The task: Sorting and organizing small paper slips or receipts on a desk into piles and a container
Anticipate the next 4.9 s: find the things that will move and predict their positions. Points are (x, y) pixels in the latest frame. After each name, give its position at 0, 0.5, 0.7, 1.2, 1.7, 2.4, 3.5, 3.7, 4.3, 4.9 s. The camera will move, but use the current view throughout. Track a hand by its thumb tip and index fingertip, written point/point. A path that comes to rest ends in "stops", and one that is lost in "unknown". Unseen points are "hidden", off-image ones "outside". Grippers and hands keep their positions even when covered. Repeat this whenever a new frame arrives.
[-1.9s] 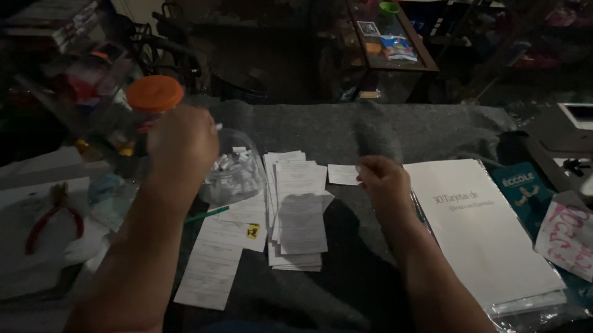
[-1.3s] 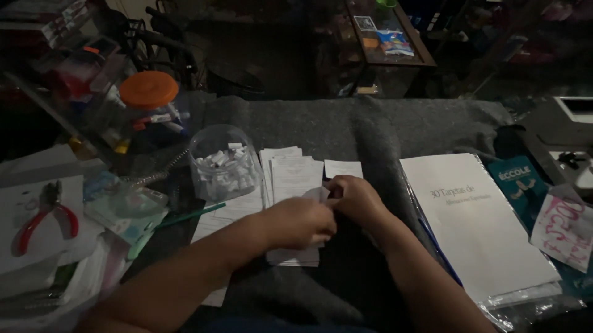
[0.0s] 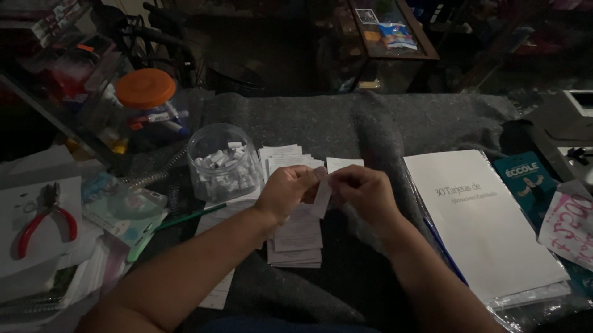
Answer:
left hand: (325, 169)/(327, 179) (328, 177)/(327, 177) (325, 175)/(325, 177) (323, 175)/(325, 179) (330, 177)/(329, 180) (328, 180)/(329, 176) (327, 185)/(328, 175) (323, 182)/(325, 174) stops

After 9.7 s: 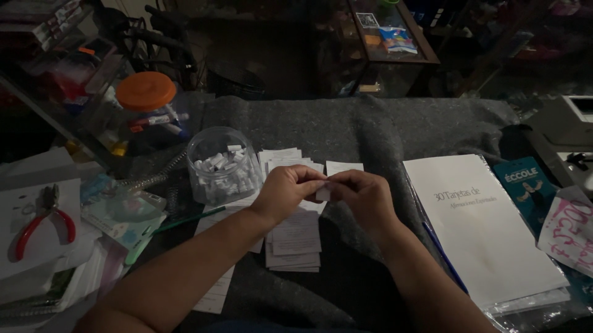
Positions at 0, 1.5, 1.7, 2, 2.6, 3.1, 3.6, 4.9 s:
narrow white paper slip: (323, 191) (322, 196) (322, 193) (320, 191) (318, 190) (320, 191) (319, 189) (223, 122)
left hand: (321, 183)/(326, 178) (319, 208)/(327, 186) (324, 199)/(324, 192) (325, 190)/(321, 194) (326, 188)/(323, 195) (325, 193)/(321, 196) (322, 190)/(324, 192) (226, 118)/(221, 121)
right hand: (334, 188)/(330, 184) (325, 216)/(321, 199) (325, 207)/(324, 186) (322, 198)/(325, 186) (319, 201)/(318, 182) (320, 199)/(320, 182) (318, 198)/(320, 182) (333, 189)/(334, 181)

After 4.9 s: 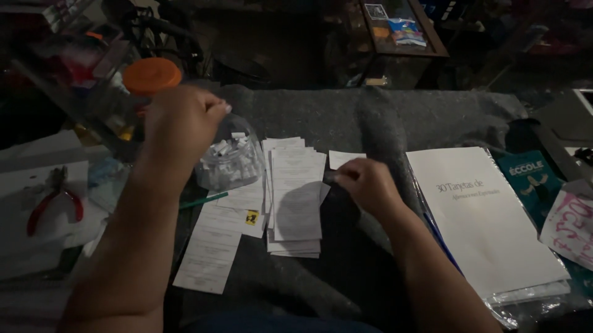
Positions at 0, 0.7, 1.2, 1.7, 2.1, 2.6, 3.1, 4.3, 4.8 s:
narrow white paper slip: hidden hidden hidden (310, 195) (322, 190) (317, 198) (311, 200) (309, 199) (316, 200)
stack of printed white paper slips: (296, 198) (293, 184) (292, 191) (290, 190) (291, 215) stops
left hand: (229, 105)/(225, 107) (323, 244)/(317, 206) (309, 232)/(302, 208) (292, 213)/(301, 194) (328, 179)/(323, 174) (320, 174)/(322, 181) (319, 178)/(322, 182) (323, 181)/(324, 179) (324, 178)/(322, 189)
right hand: (336, 179)/(337, 172) (328, 185)/(326, 179) (324, 183)/(323, 179) (320, 190)/(322, 186) (332, 175)/(334, 167) (326, 188)/(323, 174) (327, 182)/(322, 176) stops

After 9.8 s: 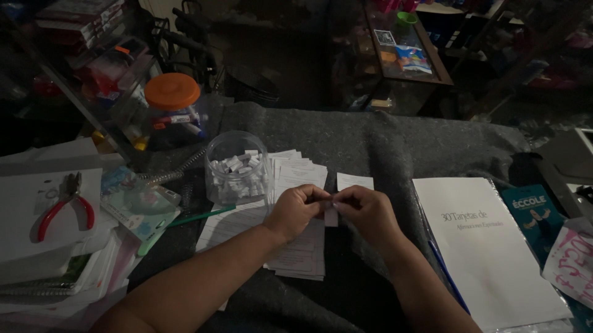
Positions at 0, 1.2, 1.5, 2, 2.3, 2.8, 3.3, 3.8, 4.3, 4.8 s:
narrow white paper slip: (331, 213) (332, 207) (331, 206) (332, 206) (332, 205) (332, 202) (333, 201) (335, 197) (334, 195) hidden
left hand: (329, 203)/(332, 197) (335, 202)/(336, 199) (324, 204)/(330, 195) (336, 203)/(337, 199) (338, 203)/(335, 198) (332, 203)/(332, 199) (338, 202)/(334, 196) (329, 197)/(334, 192) (332, 195)/(337, 193) (243, 151)/(242, 147)

